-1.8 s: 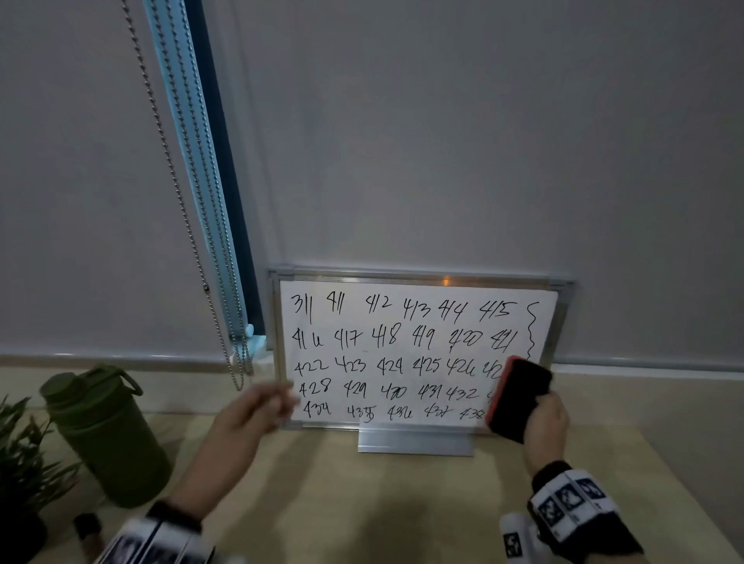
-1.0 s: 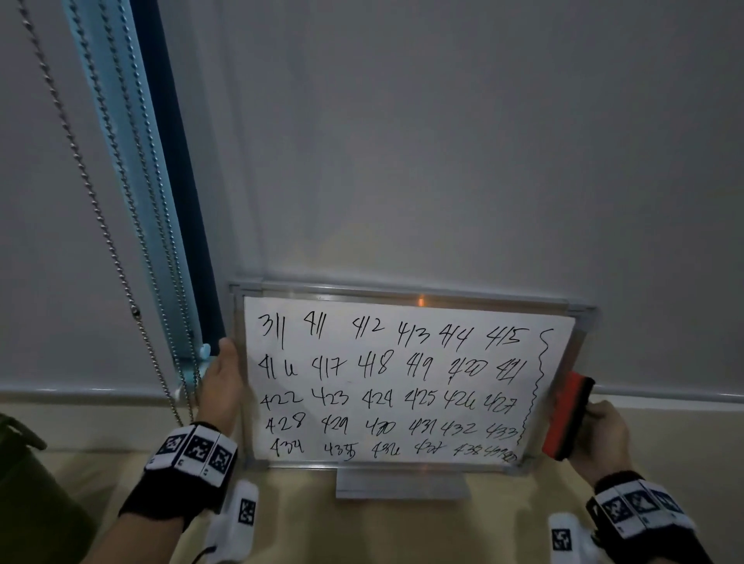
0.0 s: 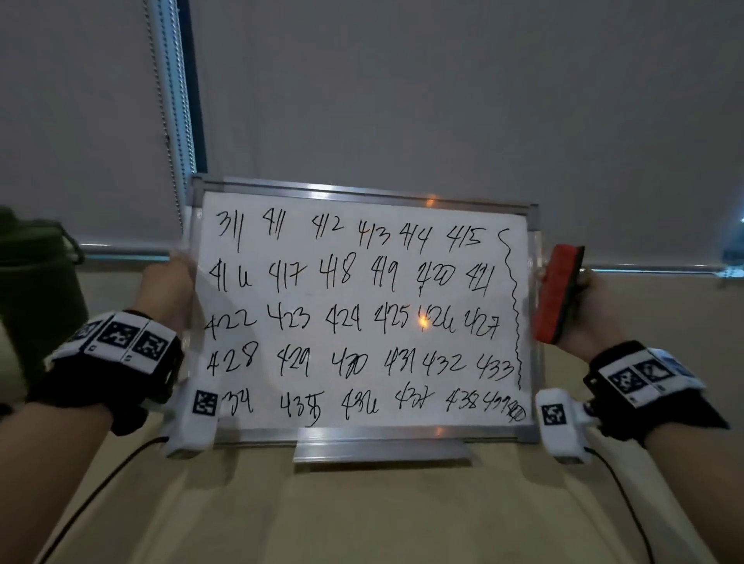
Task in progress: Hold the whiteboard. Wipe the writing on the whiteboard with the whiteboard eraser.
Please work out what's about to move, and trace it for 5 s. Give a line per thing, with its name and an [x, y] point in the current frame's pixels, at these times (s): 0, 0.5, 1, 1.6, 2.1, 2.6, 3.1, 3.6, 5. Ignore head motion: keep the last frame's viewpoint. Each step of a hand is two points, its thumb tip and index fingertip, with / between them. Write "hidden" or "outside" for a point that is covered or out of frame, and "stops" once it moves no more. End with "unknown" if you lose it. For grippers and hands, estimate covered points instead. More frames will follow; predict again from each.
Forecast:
red and black whiteboard eraser: [558, 293] [626, 236] [302, 216] [277, 262] [283, 205] [297, 214] [304, 229] [277, 231] [300, 242]
small aluminium-framed whiteboard: [364, 314] [403, 339] [407, 327] [424, 318] [429, 318] [426, 318] [414, 320] [421, 323] [417, 315]
left hand: [183, 259]/[198, 280] [211, 195]/[228, 234] [202, 163]/[238, 198] [250, 158]/[260, 173] [243, 154]/[262, 172] [241, 155]/[257, 175] [242, 150]/[258, 174] [233, 151]/[252, 172] [227, 149]/[244, 168]
right hand: [582, 279]/[550, 263] [669, 196]/[641, 202] [289, 239]/[301, 202] [283, 297]/[256, 262] [285, 244]/[259, 206] [286, 243]/[281, 205] [272, 254]/[297, 199] [248, 262]/[260, 201] [289, 265]/[286, 223]

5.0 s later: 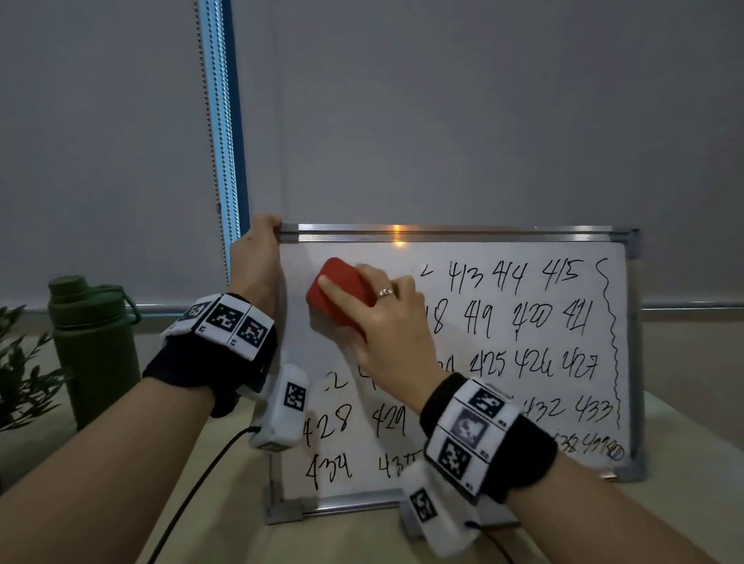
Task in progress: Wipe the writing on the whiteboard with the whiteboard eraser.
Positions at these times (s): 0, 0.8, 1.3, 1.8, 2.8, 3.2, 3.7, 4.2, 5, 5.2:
red and black whiteboard eraser: [343, 295] [486, 276] [513, 271] [495, 271] [477, 276] [561, 275] [601, 277] [601, 271] [588, 270] [570, 272]
small aluminium-framed whiteboard: [460, 363] [456, 366] [454, 363] [436, 347] [424, 345] [422, 349] [424, 349] [422, 348] stops
left hand: [274, 213]/[290, 229] [279, 219]/[294, 249] [282, 222]/[296, 249] [254, 207]/[269, 236] [355, 203]/[339, 227] [355, 205]/[339, 233] [355, 209]/[343, 231] stops
right hand: [334, 319]/[329, 278] [452, 273]/[491, 243] [485, 261]/[527, 239] [461, 278]/[495, 233] [441, 264]/[488, 232] [535, 271]/[578, 242] [571, 266]/[616, 241] [571, 264]/[615, 235] [553, 273]/[589, 234] [540, 270]/[583, 234]

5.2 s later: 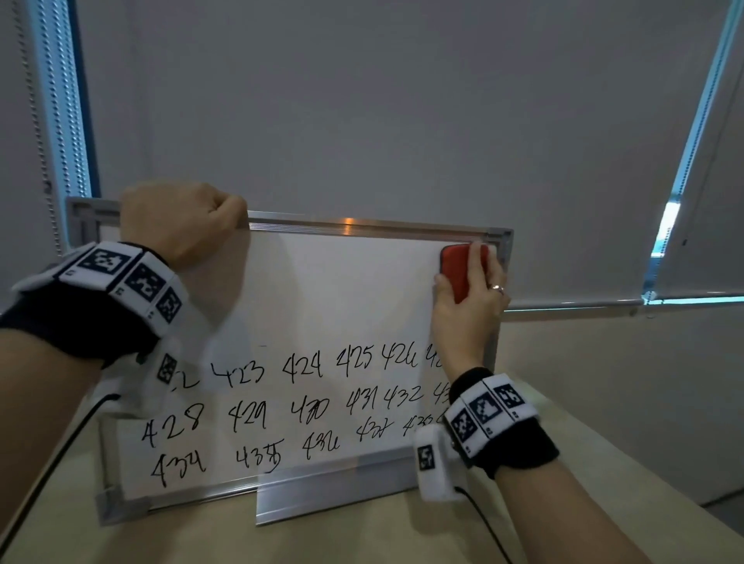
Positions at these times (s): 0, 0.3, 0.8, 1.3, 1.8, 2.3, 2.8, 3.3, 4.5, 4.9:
red and black whiteboard eraser: [464, 277] [472, 294] [462, 329] [470, 345] [466, 350] [354, 339] [364, 317] [436, 332] [318, 328] [148, 369]
small aluminium-framed whiteboard: [314, 355] [307, 354] [303, 351] [302, 351] [303, 351] [302, 345] [301, 344] [299, 343] [303, 339] [306, 336]
left hand: [235, 203]/[227, 230] [235, 203]/[225, 227] [232, 205]/[224, 230] [234, 204]/[220, 228] [232, 203]/[218, 227] [229, 202]/[212, 229] [229, 198]/[212, 222] [221, 197]/[209, 219] [227, 197]/[223, 208] [230, 198]/[220, 208]
right hand: [437, 274]/[475, 239] [443, 297]/[477, 257] [442, 349]/[469, 288] [457, 362]/[485, 308] [453, 366]/[479, 314] [338, 362]/[358, 297] [337, 335]/[378, 278] [416, 335]/[464, 291] [288, 329]/[343, 277] [175, 395]/[125, 346]

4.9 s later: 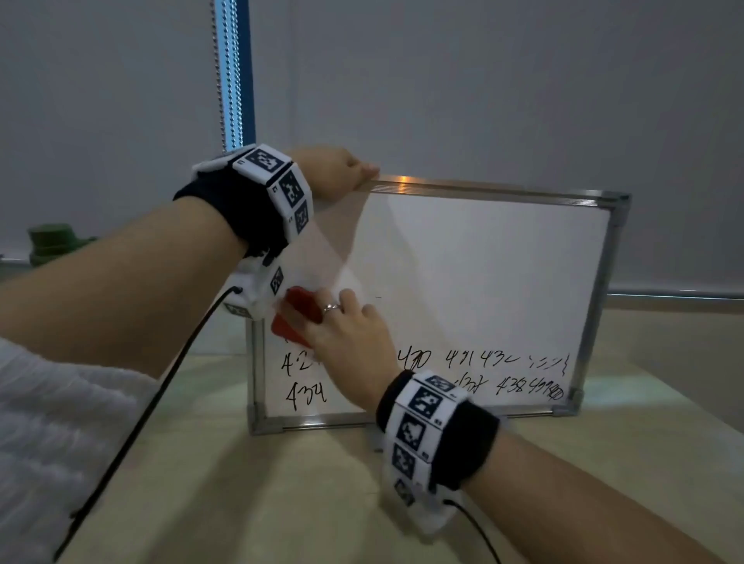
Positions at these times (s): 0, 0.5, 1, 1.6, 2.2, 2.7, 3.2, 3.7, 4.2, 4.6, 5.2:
red and black whiteboard eraser: [305, 319] [312, 321] [298, 319] [329, 333] [299, 344] [322, 326] [368, 246] [353, 293] [349, 340] [324, 389] [335, 322]
left hand: [376, 164]/[358, 176] [378, 166]/[358, 183] [376, 166]/[356, 185] [375, 165]/[360, 181] [375, 163]/[356, 182] [373, 164]/[354, 186] [375, 164]/[356, 178] [371, 164]/[348, 185] [372, 165]/[347, 187] [373, 164]/[350, 185] [374, 164]/[356, 184]
right hand: [324, 344]/[289, 297] [338, 331]/[291, 312] [330, 339]/[286, 324] [352, 350]/[316, 326] [323, 370]/[286, 342] [336, 358]/[309, 317] [372, 270]/[364, 232] [372, 330]/[352, 261] [368, 372]/[341, 312] [346, 402]/[306, 379] [333, 357]/[326, 287]

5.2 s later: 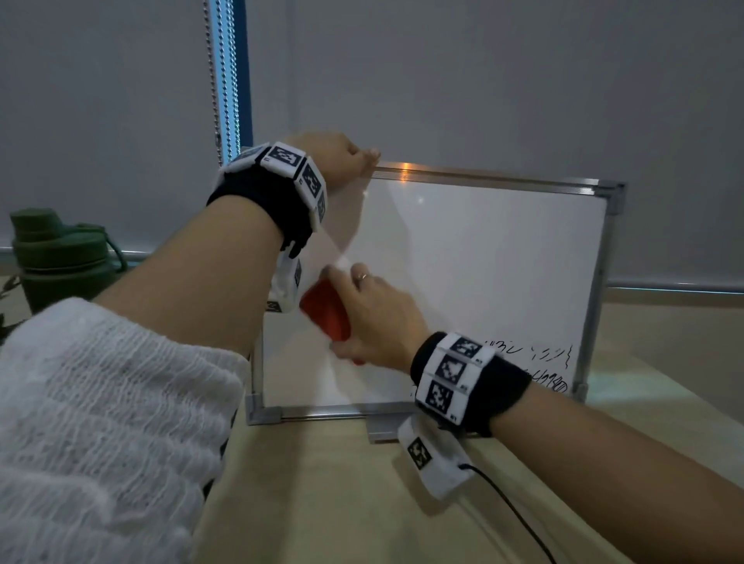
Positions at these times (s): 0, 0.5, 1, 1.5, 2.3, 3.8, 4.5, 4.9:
red and black whiteboard eraser: [334, 314] [384, 349] [394, 357] [370, 355] [453, 314] [552, 333] [558, 347] [563, 346]
small aluminium-framed whiteboard: [431, 292] [427, 293] [421, 293] [427, 293] [419, 295] [409, 291] [402, 292] [397, 295]
left hand: [376, 148]/[356, 170] [372, 146]/[355, 175] [365, 160]/[348, 181] [370, 156]/[351, 181] [371, 159]/[353, 186] [357, 161]/[344, 183] [353, 156]/[343, 180] [360, 161]/[344, 185]
right hand: [332, 350]/[324, 277] [371, 365]/[382, 312] [377, 377]/[402, 325] [357, 367]/[371, 314] [432, 321]/[468, 278] [531, 342]/[563, 298] [539, 347]/[563, 308] [541, 338]/[579, 310]

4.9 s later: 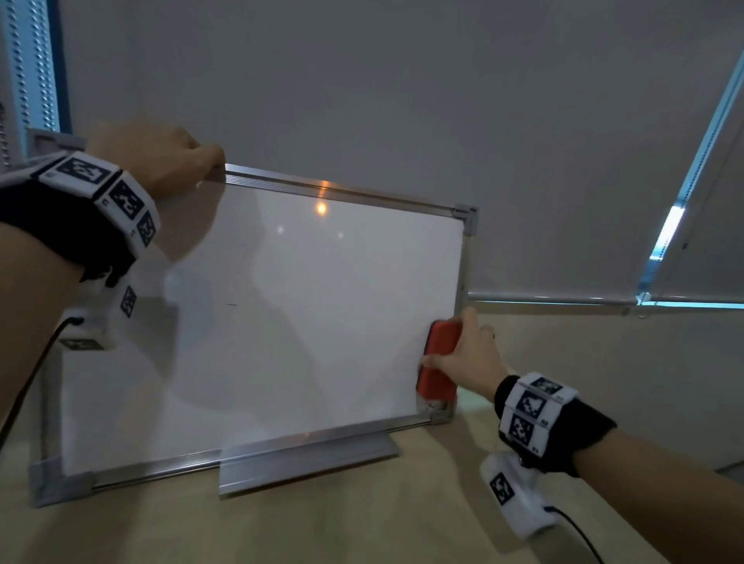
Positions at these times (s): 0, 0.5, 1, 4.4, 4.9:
red and black whiteboard eraser: [439, 361] [444, 367] [444, 370] [461, 402] [465, 390]
right hand: [420, 354]/[452, 325] [424, 360]/[460, 333] [423, 364]/[462, 341] [475, 400]/[439, 414] [483, 387]/[441, 401]

